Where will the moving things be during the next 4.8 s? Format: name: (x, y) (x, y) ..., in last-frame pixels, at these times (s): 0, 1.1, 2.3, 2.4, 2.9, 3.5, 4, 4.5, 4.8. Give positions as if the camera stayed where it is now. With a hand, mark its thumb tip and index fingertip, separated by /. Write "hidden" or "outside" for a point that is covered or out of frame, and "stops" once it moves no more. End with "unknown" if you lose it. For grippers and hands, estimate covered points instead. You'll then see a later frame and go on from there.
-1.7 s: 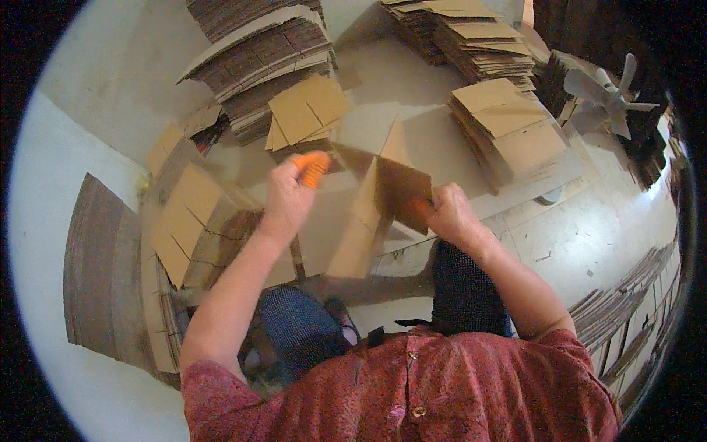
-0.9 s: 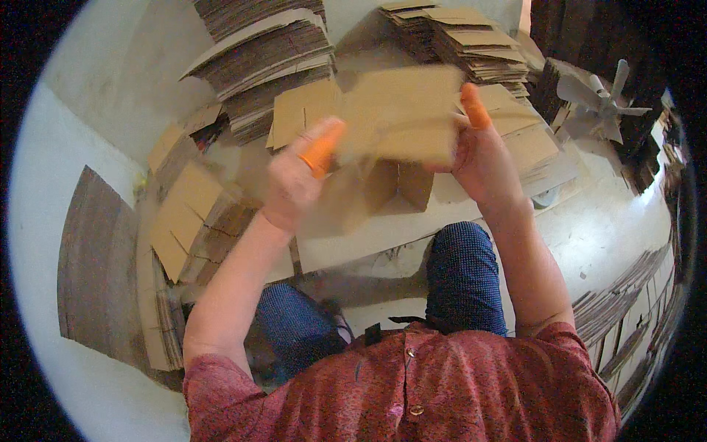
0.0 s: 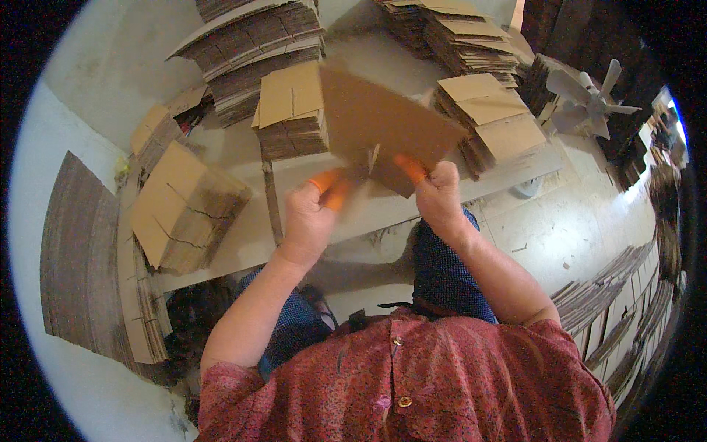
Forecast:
two-slot cardboard sheet: (356, 190) (384, 140) (497, 112) (496, 110) hidden hidden hidden hidden hidden
single-slot cardboard sheet: (393, 161) (393, 161) (481, 89) (481, 87) hidden hidden hidden hidden hidden
single-slot cardboard sheet: (381, 127) (377, 168) (516, 133) (517, 131) hidden hidden hidden hidden hidden
single-slot cardboard sheet: (291, 93) (291, 93) (301, 88) (301, 87) (350, 107) (375, 239) (373, 249) (408, 211) (482, 149)
two-slot cardboard sheet: (167, 201) (167, 201) (167, 201) (167, 201) (167, 201) (164, 198) (165, 192) (300, 220) (325, 223)
left hand: (349, 187)/(345, 172) (317, 155)/(340, 135) (301, 123)/(298, 107) (300, 122)/(298, 109) (330, 158)/(337, 141) (186, 216)/(170, 207) (170, 195)/(169, 201) (279, 215)/(264, 223) (330, 194)/(321, 200)
right hand: (398, 168)/(394, 166) (456, 117)/(454, 104) (465, 131)/(480, 111) (463, 132)/(479, 111) (430, 193)/(408, 186) (398, 225)/(392, 225) (395, 235)/(389, 234) (427, 211)/(415, 200) (487, 189)/(481, 178)

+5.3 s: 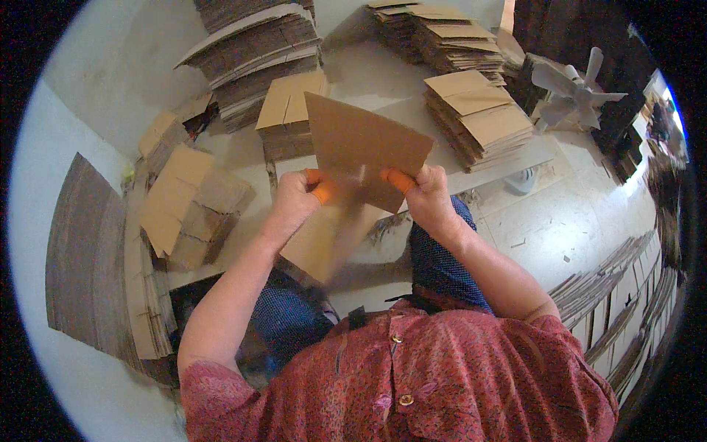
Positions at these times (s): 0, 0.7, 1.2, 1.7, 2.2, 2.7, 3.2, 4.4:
single-slot cardboard sheet: (365, 149) (367, 146) (383, 151) (384, 136) (384, 136) (384, 136) (395, 178) (392, 145)
two-slot cardboard sheet: (334, 232) (337, 223) (367, 175) (373, 156) (373, 156) (370, 165) (368, 175) (393, 166)
single-slot cardboard sheet: (292, 99) (292, 99) (292, 99) (295, 99) (289, 105) (398, 85) (416, 86) (393, 187)
left hand: (334, 187)/(340, 181) (346, 190)/(345, 183) (310, 146)/(301, 133) (302, 127)/(298, 112) (277, 117)/(278, 114) (383, 184)/(374, 145) (356, 194)/(355, 180) (387, 187)/(382, 155)
right hand: (391, 176)/(387, 169) (393, 175)/(389, 169) (401, 169)/(401, 168) (424, 142)/(434, 120) (445, 112)/(436, 98) (435, 93)/(424, 93) (431, 137)/(425, 130) (398, 152)/(394, 151)

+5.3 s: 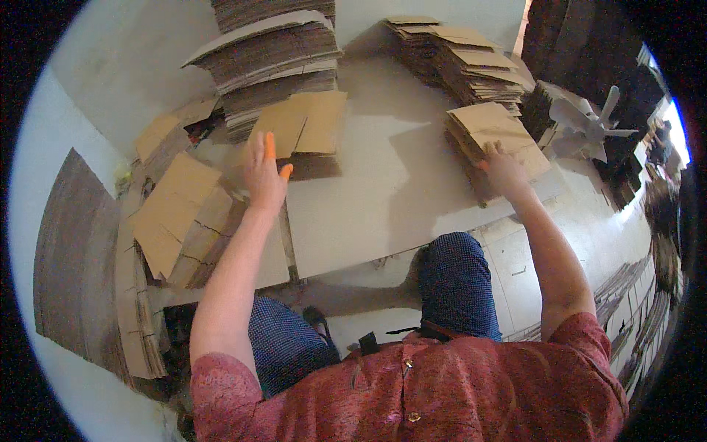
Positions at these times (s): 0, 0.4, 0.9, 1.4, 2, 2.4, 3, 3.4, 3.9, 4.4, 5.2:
single-slot cardboard sheet: (278, 130) (348, 150) (390, 217) (421, 183) (398, 217) (425, 182) (420, 171) (427, 168) (394, 183) stops
two-slot cardboard sheet: (173, 210) (173, 210) (173, 208) (305, 261) (362, 243) (389, 207) (395, 193) (405, 186) (384, 189) (391, 192) (377, 198)
two-slot cardboard sheet: hidden hidden hidden (323, 270) (363, 296) (361, 280) (177, 207) stops
single-slot cardboard sheet: hidden (308, 121) (308, 121) (308, 121) (308, 121) (308, 121) (308, 121) (308, 121) (310, 120) (309, 116) (281, 94)
left hand: (286, 163)/(275, 138) (318, 202)/(328, 176) (189, 227)/(179, 222) (301, 233)/(297, 233) (348, 220)/(350, 223) (333, 305)/(311, 279) (143, 264)/(135, 249) (283, 187)/(272, 149) (299, 142)/(297, 138) (293, 132)/(290, 131) (248, 152)/(246, 129)
right hand: (482, 163)/(488, 144) (413, 175)/(395, 182) (412, 232)/(420, 231) (429, 236)/(429, 218) (419, 238)/(423, 233) (432, 210)/(431, 210) (433, 203)/(430, 204) (432, 200)/(432, 198) (411, 201)/(413, 191) (420, 197)/(418, 187) (426, 202)/(433, 190)

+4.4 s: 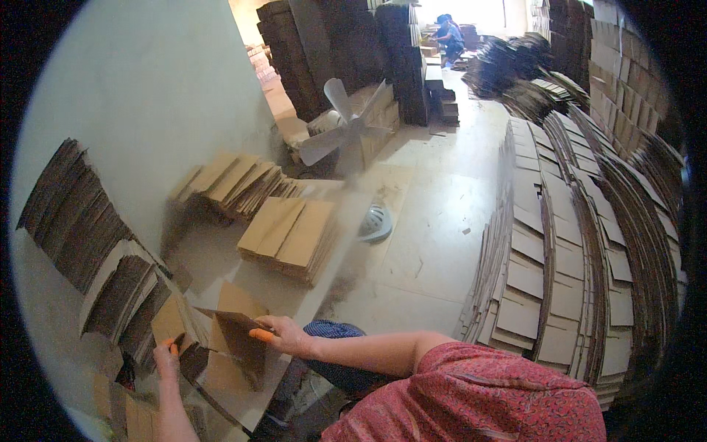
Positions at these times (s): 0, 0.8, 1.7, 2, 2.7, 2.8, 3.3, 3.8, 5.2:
single-slot cardboard sheet: (235, 335) (235, 336) (210, 353) (210, 353) (228, 332) (230, 329) (241, 315) stops
two-slot cardboard sheet: (232, 348) (227, 359) (229, 358) (229, 358) (245, 372) (246, 373) (249, 368) (233, 341) (233, 341)
single-slot cardboard sheet: (171, 323) (135, 337) (254, 295) (233, 290) (223, 333) (225, 332) (238, 342) (244, 354) (244, 354)
left hand: (170, 342)/(169, 341) (148, 383)/(136, 371) (195, 394)/(179, 390) (201, 364)/(207, 366) (248, 381)/(243, 377) (247, 381)/(242, 376) (251, 380)/(244, 377) (230, 390)/(226, 366) (206, 379)/(212, 381)
right hand: (254, 333)/(255, 322) (262, 331)/(265, 315) (302, 301)/(294, 292) (279, 304)/(271, 295) (255, 333)/(255, 330) (257, 337)/(254, 334) (270, 346)/(271, 344) (274, 332)/(273, 317) (258, 306)/(256, 290)

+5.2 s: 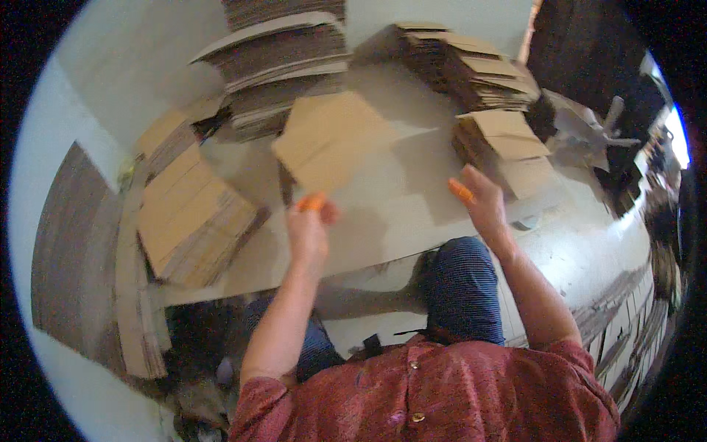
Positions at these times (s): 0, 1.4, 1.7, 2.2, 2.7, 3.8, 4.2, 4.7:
two-slot cardboard sheet: (180, 208) (180, 208) (173, 204) (318, 234) (363, 236) (328, 241) (344, 239) (380, 232)
single-slot cardboard sheet: (331, 144) (436, 168) (386, 195) (466, 142) (474, 142) (397, 177) (395, 179) (398, 201)
left hand: (324, 193)/(328, 200) (264, 200)/(226, 170) (203, 216)/(187, 198) (286, 262)/(280, 248) (323, 276)/(323, 256) (305, 258)/(309, 258) (323, 271)/(322, 261) (305, 251)/(304, 234)
right hand: (461, 184)/(468, 169) (465, 187)/(462, 183) (413, 212)/(413, 205) (485, 206)/(480, 201) (482, 195)/(477, 198) (425, 207)/(433, 222) (425, 212)/(437, 225) (419, 216)/(437, 228)

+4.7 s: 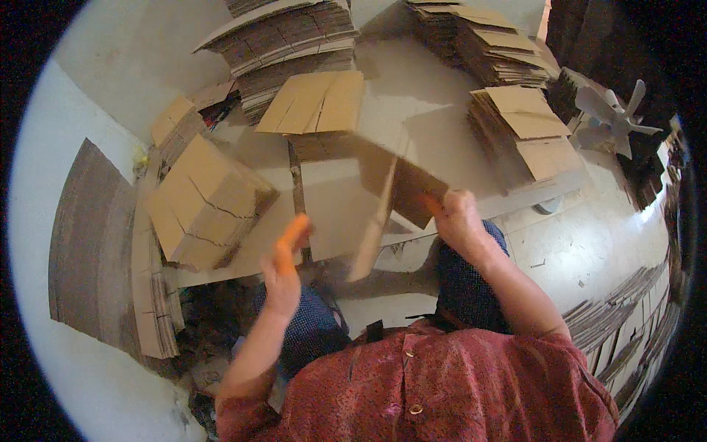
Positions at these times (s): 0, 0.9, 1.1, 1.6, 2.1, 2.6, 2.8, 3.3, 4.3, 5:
two-slot cardboard sheet: (381, 215) (403, 165) (403, 165) (403, 165) (398, 185) (393, 202) (389, 197) (419, 169) (536, 127) (536, 124)
single-slot cardboard sheet: (400, 182) (412, 145) (412, 145) (412, 145) (446, 189) (446, 175) (446, 168) (445, 151) (523, 105) (521, 102)
single-slot cardboard sheet: (293, 104) (286, 86) (287, 69) (465, 83) (474, 95) (427, 149) (416, 148) (415, 190) (557, 154) (551, 148)
left hand: (302, 238)/(302, 220) (282, 116)/(282, 112) (275, 102)/(271, 96) (414, 229)/(395, 182) (375, 209)/(377, 198) (380, 215)/(382, 204) (375, 214)/(375, 206) (339, 178)/(364, 157) (423, 235)/(425, 211) (349, 127)/(343, 109)
right hand: (422, 198)/(443, 210) (469, 151)/(478, 128) (463, 140)/(460, 120) (507, 125)/(499, 112) (500, 154)/(497, 142) (452, 186)/(449, 178) (444, 188)/(440, 182) (501, 156)/(513, 135) (525, 160)/(527, 134) (446, 219)/(448, 199)

